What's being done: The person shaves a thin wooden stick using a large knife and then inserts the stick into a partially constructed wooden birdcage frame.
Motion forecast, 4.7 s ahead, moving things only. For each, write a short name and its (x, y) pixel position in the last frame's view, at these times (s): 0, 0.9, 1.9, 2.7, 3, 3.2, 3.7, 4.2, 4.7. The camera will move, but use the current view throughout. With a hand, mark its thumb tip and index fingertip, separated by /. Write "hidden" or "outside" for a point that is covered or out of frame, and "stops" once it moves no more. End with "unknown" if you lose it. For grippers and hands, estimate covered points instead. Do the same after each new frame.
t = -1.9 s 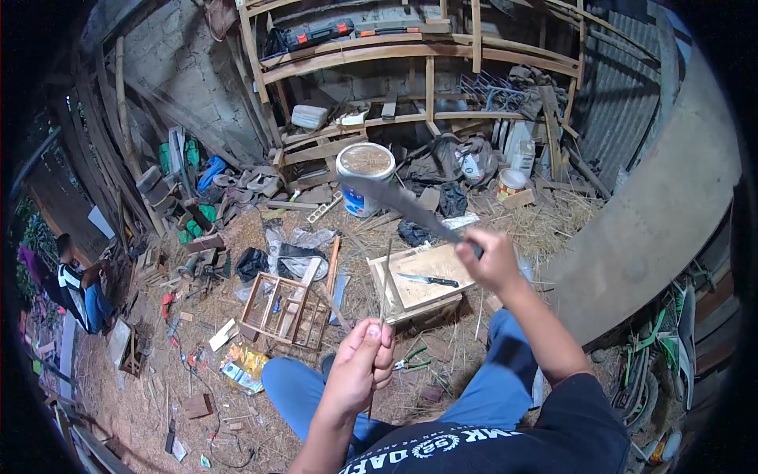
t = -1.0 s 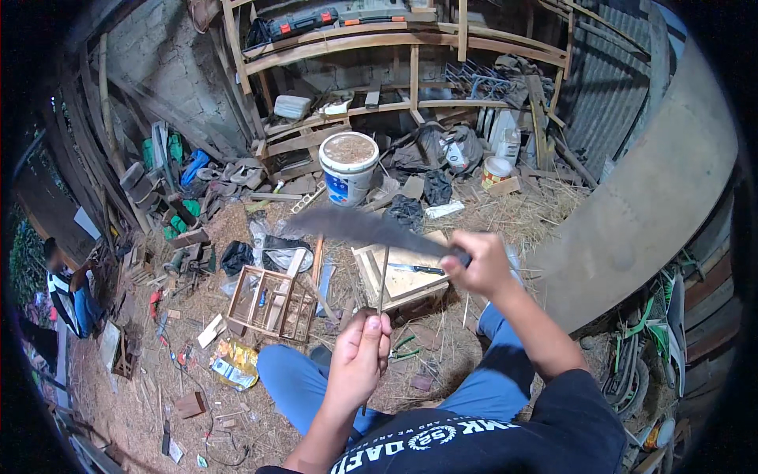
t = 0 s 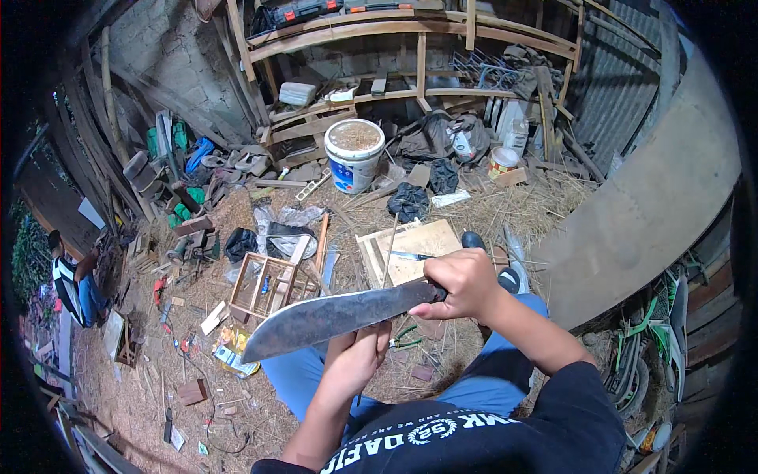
large machete knife: (355, 310) (410, 224) (449, 158) (369, 321) (412, 221) (371, 320) (371, 308) (369, 320) (371, 308)
thin wooden stick: (385, 281) (388, 290) (393, 306) (402, 292) (388, 301) (400, 292) (401, 283) (400, 291) (403, 285)
left hand: (375, 308)/(386, 326) (382, 295)/(392, 312) (391, 319)/(399, 324) (391, 323)/(390, 323) (389, 313)/(394, 319) (392, 316)/(394, 320) (390, 318)/(393, 328) (389, 324)/(394, 333) (390, 314)/(398, 330)
right hand: (407, 315)/(442, 283) (456, 258)/(474, 252) (473, 218)/(487, 225) (417, 324)/(444, 292) (448, 258)/(459, 251) (417, 319)/(443, 291) (419, 312)/(452, 287) (417, 316)/(445, 291) (421, 313)/(445, 290)

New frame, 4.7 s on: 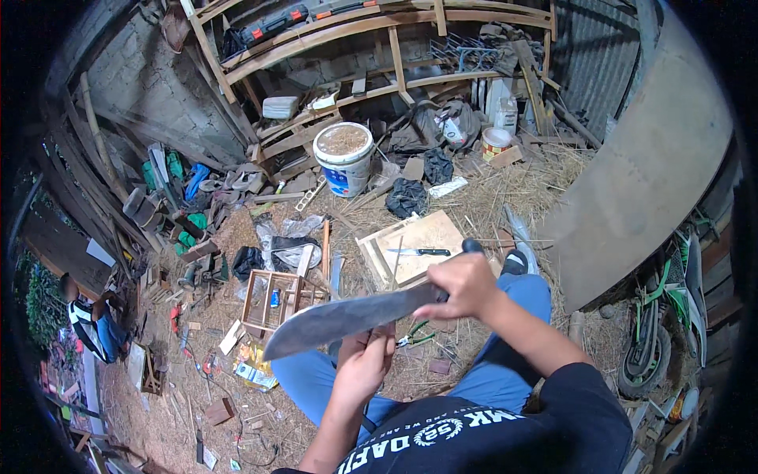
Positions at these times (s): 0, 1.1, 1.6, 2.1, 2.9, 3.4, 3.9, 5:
large machete knife: (365, 312) (410, 181) (425, 162) (408, 193) (376, 282) (409, 210) (401, 238) (355, 284)
thin wooden stick: (392, 286) (391, 315) (393, 317) (388, 310) (387, 310) (381, 312) (377, 276) (384, 244)
left hand: (381, 316)/(392, 330) (389, 327)/(397, 327) (390, 328)/(400, 334) (385, 321)/(396, 333) (386, 325)/(392, 328) (378, 325)/(389, 331) (358, 291)/(361, 289) (382, 300)/(394, 317)
right hand: (414, 311)/(440, 285) (442, 218)/(465, 227) (455, 213)/(469, 223) (442, 228)/(462, 233) (419, 293)/(446, 271) (430, 236)/(447, 240) (410, 279)/(415, 300) (414, 292)/(434, 283)

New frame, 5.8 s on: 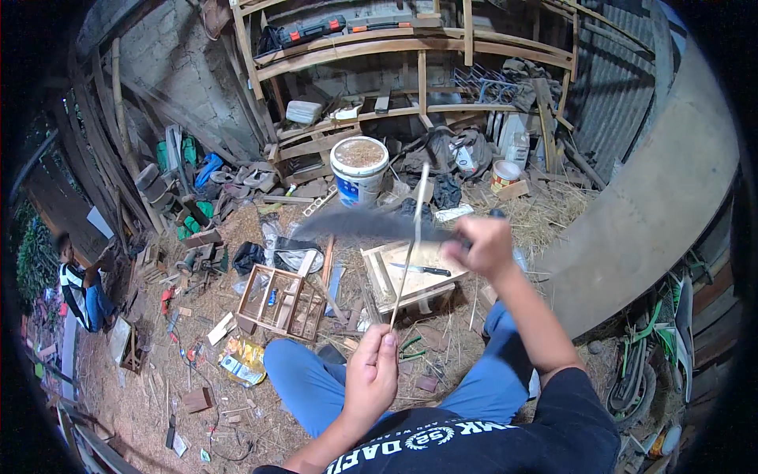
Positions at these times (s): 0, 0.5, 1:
large machete knife: (391, 226) (380, 262) (367, 322)
left hand: (390, 336)/(398, 341) (388, 321)/(394, 326) (391, 325)/(398, 333)
right hand: (434, 255)/(462, 239) (434, 290)/(450, 283) (415, 326)/(445, 297)

